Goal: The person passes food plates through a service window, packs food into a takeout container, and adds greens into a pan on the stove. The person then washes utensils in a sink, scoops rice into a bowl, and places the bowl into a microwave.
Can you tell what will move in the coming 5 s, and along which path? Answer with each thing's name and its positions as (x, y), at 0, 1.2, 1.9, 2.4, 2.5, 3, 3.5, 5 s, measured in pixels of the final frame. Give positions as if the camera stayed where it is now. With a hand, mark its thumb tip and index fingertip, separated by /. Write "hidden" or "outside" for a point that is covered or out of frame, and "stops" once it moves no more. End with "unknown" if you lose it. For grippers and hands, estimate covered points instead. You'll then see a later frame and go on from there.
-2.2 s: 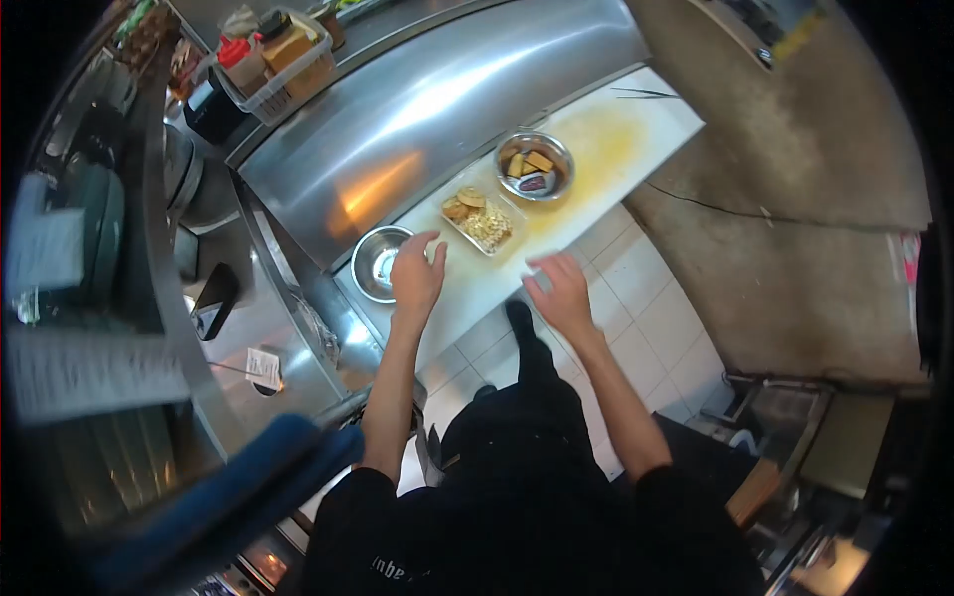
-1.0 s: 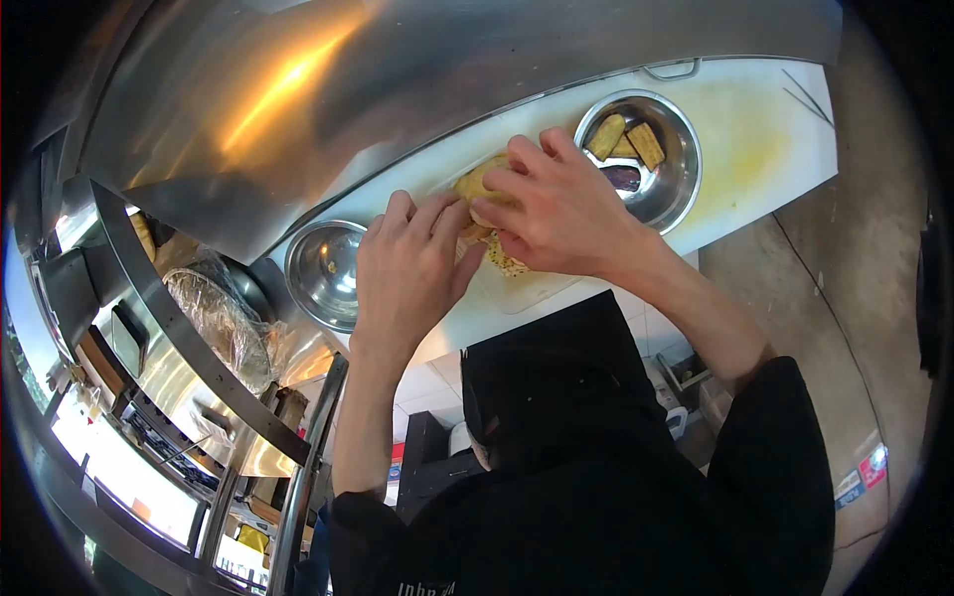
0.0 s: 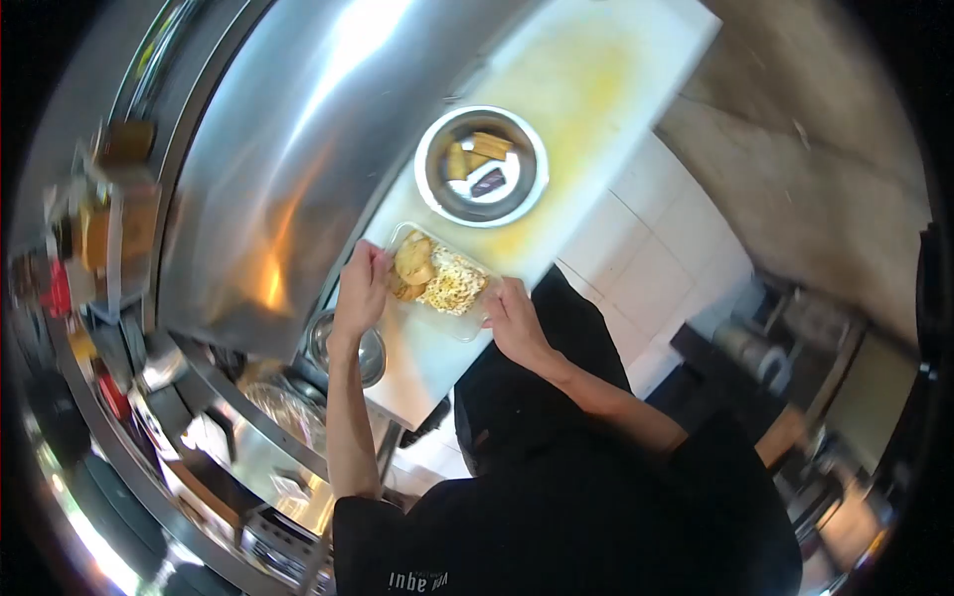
clear rectangular takeout container with food: (440, 280) (628, 562) (639, 566) stops
parsley jar with black cap: hidden (721, 567) (728, 560) outside outside outside outside outside
left hand: (383, 255)/(381, 260) (650, 554)/(649, 549) (629, 496)/(641, 494) (687, 580)/(696, 577) (674, 588)/(682, 586) outside outside (660, 583)/(672, 569)
right hand: (487, 292)/(489, 295) (617, 579)/(612, 574) (731, 562)/(736, 565) outside outside outside outside outside/(636, 587)

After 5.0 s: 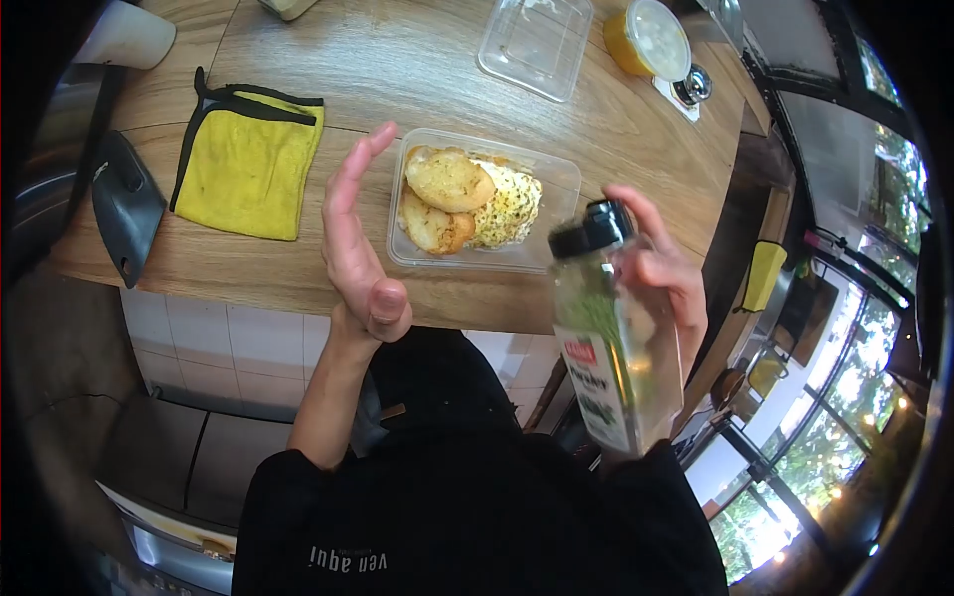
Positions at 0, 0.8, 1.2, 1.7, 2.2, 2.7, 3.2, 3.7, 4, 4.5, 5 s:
clear rectangular takeout container with food: (484, 203) (484, 203) (484, 203) (484, 203) (484, 203) (484, 203) (484, 203) (484, 203) (484, 203) (484, 203) (575, 214)
parsley jar with black cap: (611, 331) (658, 357) (710, 346) hidden hidden hidden hidden hidden hidden hidden hidden
clear rectangular container lid: (537, 42) (537, 42) (537, 42) (537, 42) (537, 42) (535, 32) (213, 74) (552, 229) (530, 211) (513, 203) (601, 218)
left hand: (393, 307)/(363, 141) (348, 317)/(301, 241) (170, 288)/(123, 249) (133, 198)/(98, 151) (593, 57)/outside (555, 71)/outside (359, 229)/outside (503, 293)/(605, 176) (488, 285)/(576, 156) (494, 287)/(525, 109) (669, 139)/(708, 57)
right hand: (645, 257)/(609, 193) (673, 415)/(772, 343) (724, 366)/(806, 355) unknown

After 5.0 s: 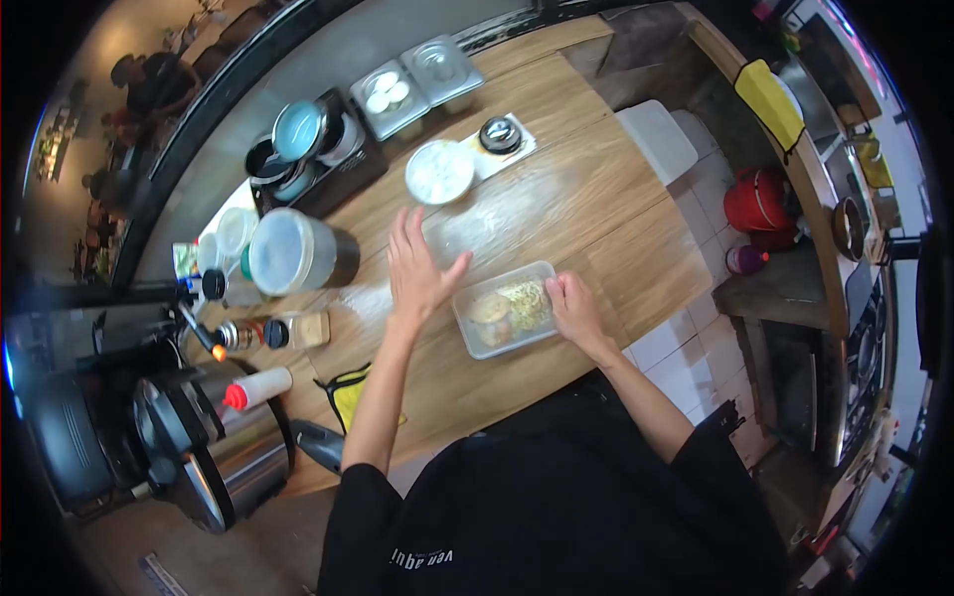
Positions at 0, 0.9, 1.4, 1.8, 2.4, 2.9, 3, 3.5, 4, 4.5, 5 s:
clear rectangular takeout container with food: (508, 310) (579, 120) (518, 53) (509, 53) (509, 53) (509, 53) (509, 53) hidden hidden hidden hidden
clear rectangular container lid: (508, 307) (582, 115) (518, 50) (507, 50) (507, 50) (507, 50) (507, 50) hidden hidden hidden hidden
round lidded tub of yellow sauce: (440, 173) (484, 188) (537, 137) (568, 115) (572, 94) (557, 105) stops
steel bowl of cut vegetables: hidden hidden hidden hidden hidden hidden hidden outside outside outside (657, 571)
left hand: (466, 254)/(416, 207) (501, 206)/(486, 142) (555, 158)/(550, 93) (577, 135)/(583, 80) (584, 119)/(578, 63) (533, 477)/(531, 460) (537, 501)/(538, 485) (535, 592)/(528, 585) outside outside (523, 517)/(519, 516)
right hand: (549, 281)/(557, 288) (618, 137)/(611, 152) (551, 62)/(545, 79) (625, 83)/(616, 96) (732, 274)/(732, 277) (557, 379)/(544, 358) (468, 424)/(445, 412) (376, 481)/(364, 475) outside outside (639, 578)/(641, 577)

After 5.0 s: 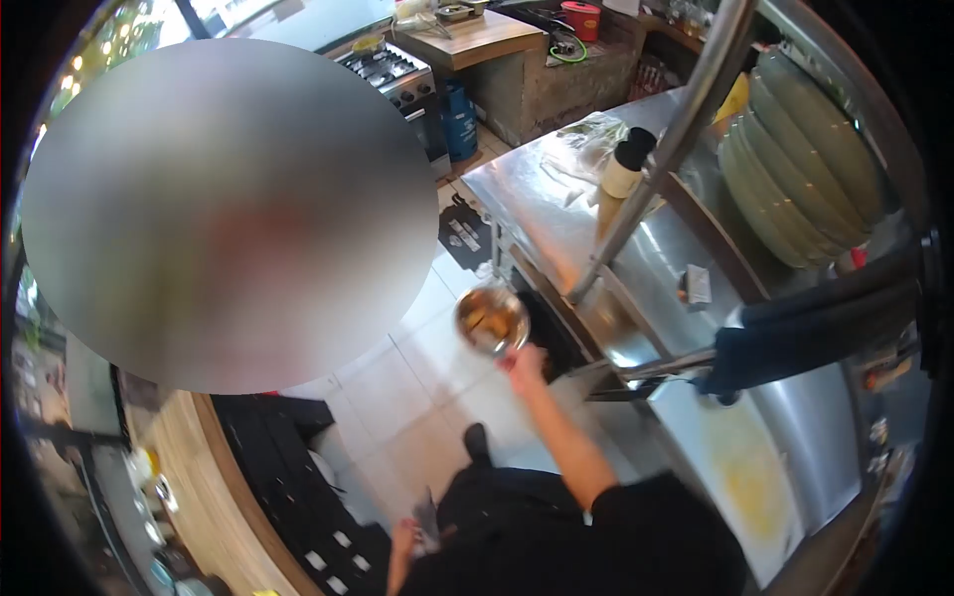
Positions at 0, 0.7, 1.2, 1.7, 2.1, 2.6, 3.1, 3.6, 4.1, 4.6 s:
long stainless prep fridge lid: (797, 402) (797, 402) (809, 428) (824, 423) (821, 416) (828, 389) stops
clear divided tray of vegetables: hidden hidden hidden (825, 471) (825, 471) (823, 474) (819, 517) (784, 524) stops
left hand: (412, 520)/(415, 522) (501, 446)/(519, 439) (784, 497)/(795, 479) (852, 454)/(850, 443) (861, 430)/(855, 422) (852, 454)/(859, 449) (821, 498)/(826, 496) (785, 513)/(788, 514) (772, 517)/(775, 516) (778, 512)/(781, 509)
right hand: (508, 346)/(510, 341) (570, 499)/(570, 491) outside outside (816, 530)/(814, 527) (824, 478)/(821, 476) (799, 541)/(797, 539) (775, 545)/(770, 543) (784, 559)/(777, 558) (812, 546)/(806, 544)

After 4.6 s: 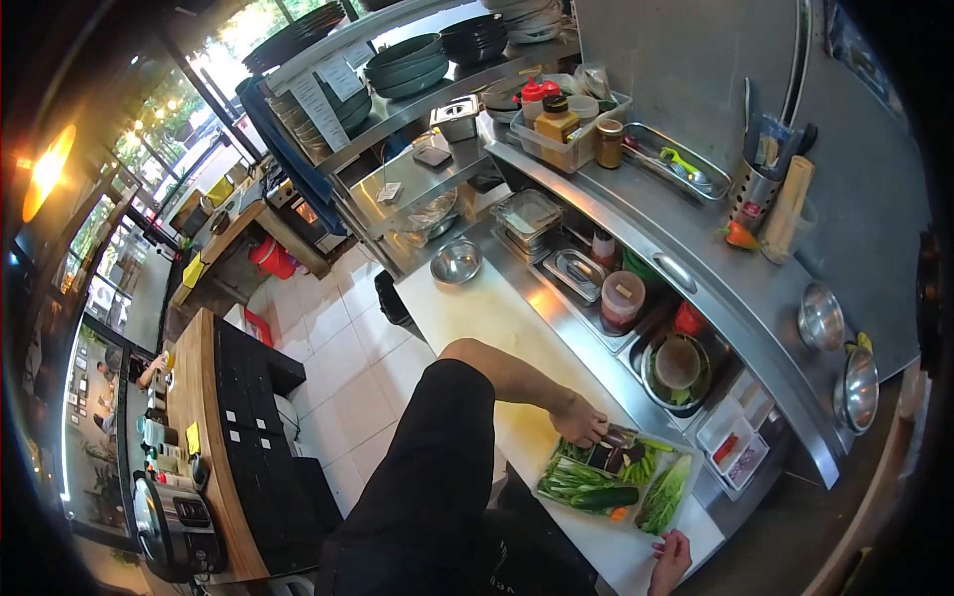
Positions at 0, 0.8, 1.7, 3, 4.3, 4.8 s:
clear divided tray of vegetables: (619, 477) (619, 477) (619, 477) (751, 436) (748, 420) (748, 420)
handful of green beans: hidden (530, 431) (493, 453) (650, 343) (651, 350) (646, 354)
round translucent plastic tub: (677, 362) (677, 362) (677, 362) (672, 361) (520, 328) (520, 328)
left hand: (572, 437)/(580, 436) (535, 440)/(544, 442) (506, 458)/(491, 462) (659, 351)/(653, 356) (657, 358)/(650, 352) (657, 363)/(651, 367)
right hand: (676, 535)/(673, 531) (541, 407)/(552, 395) (618, 540)/(633, 549) (748, 452)/(744, 451) (661, 363)/(663, 365) (670, 364)/(672, 365)

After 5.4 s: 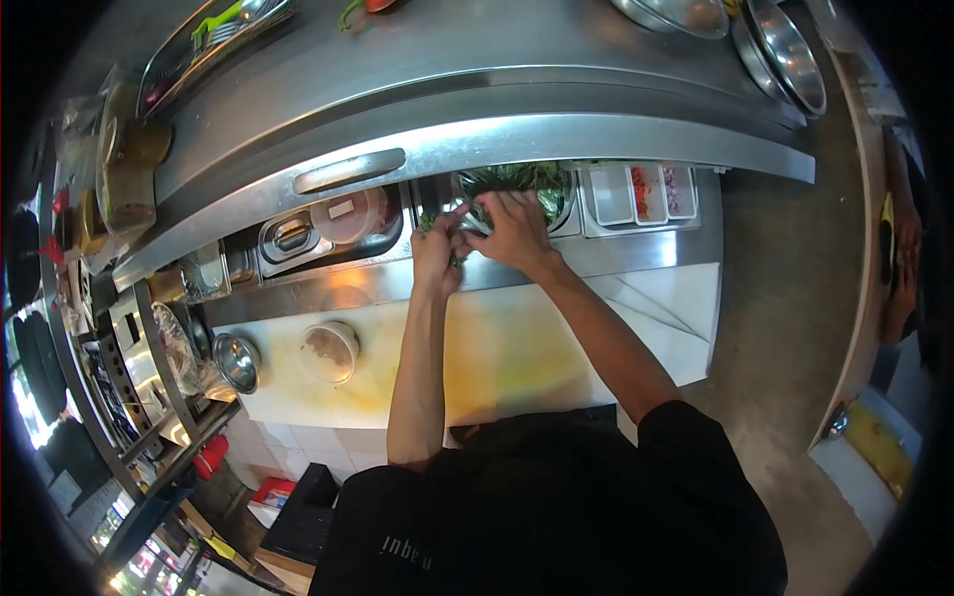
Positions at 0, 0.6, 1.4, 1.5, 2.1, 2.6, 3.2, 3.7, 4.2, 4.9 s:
handful of green beans: (428, 223) (446, 206) hidden hidden hidden hidden hidden hidden hidden hidden
clear plastic wrap: (507, 194) (514, 190) (525, 182) (523, 180) (521, 167) (521, 163) (520, 166) (507, 159) stops
bunch of leafy greens: hidden hidden hidden hidden (512, 213) (501, 208) (511, 213) (503, 203) (484, 212) (443, 339)
left hand: (449, 214)/(453, 214) (465, 197)/(441, 183) (493, 211)/(503, 180) (490, 214)/(498, 188) (493, 206)/(491, 187) (493, 186)/(487, 167) (488, 214)/(501, 190) (497, 211)/(489, 189) (464, 223)/(459, 218) (433, 377)/(437, 363)
right hand: (477, 219)/(482, 203) (498, 212)/(499, 204) (574, 220)/(581, 206) (574, 209)/(593, 192) (558, 200)/(563, 197) (566, 196)/(571, 191) (562, 204)/(564, 199) (505, 258)/(505, 246) (510, 246)/(513, 238) (493, 221)/(483, 206)

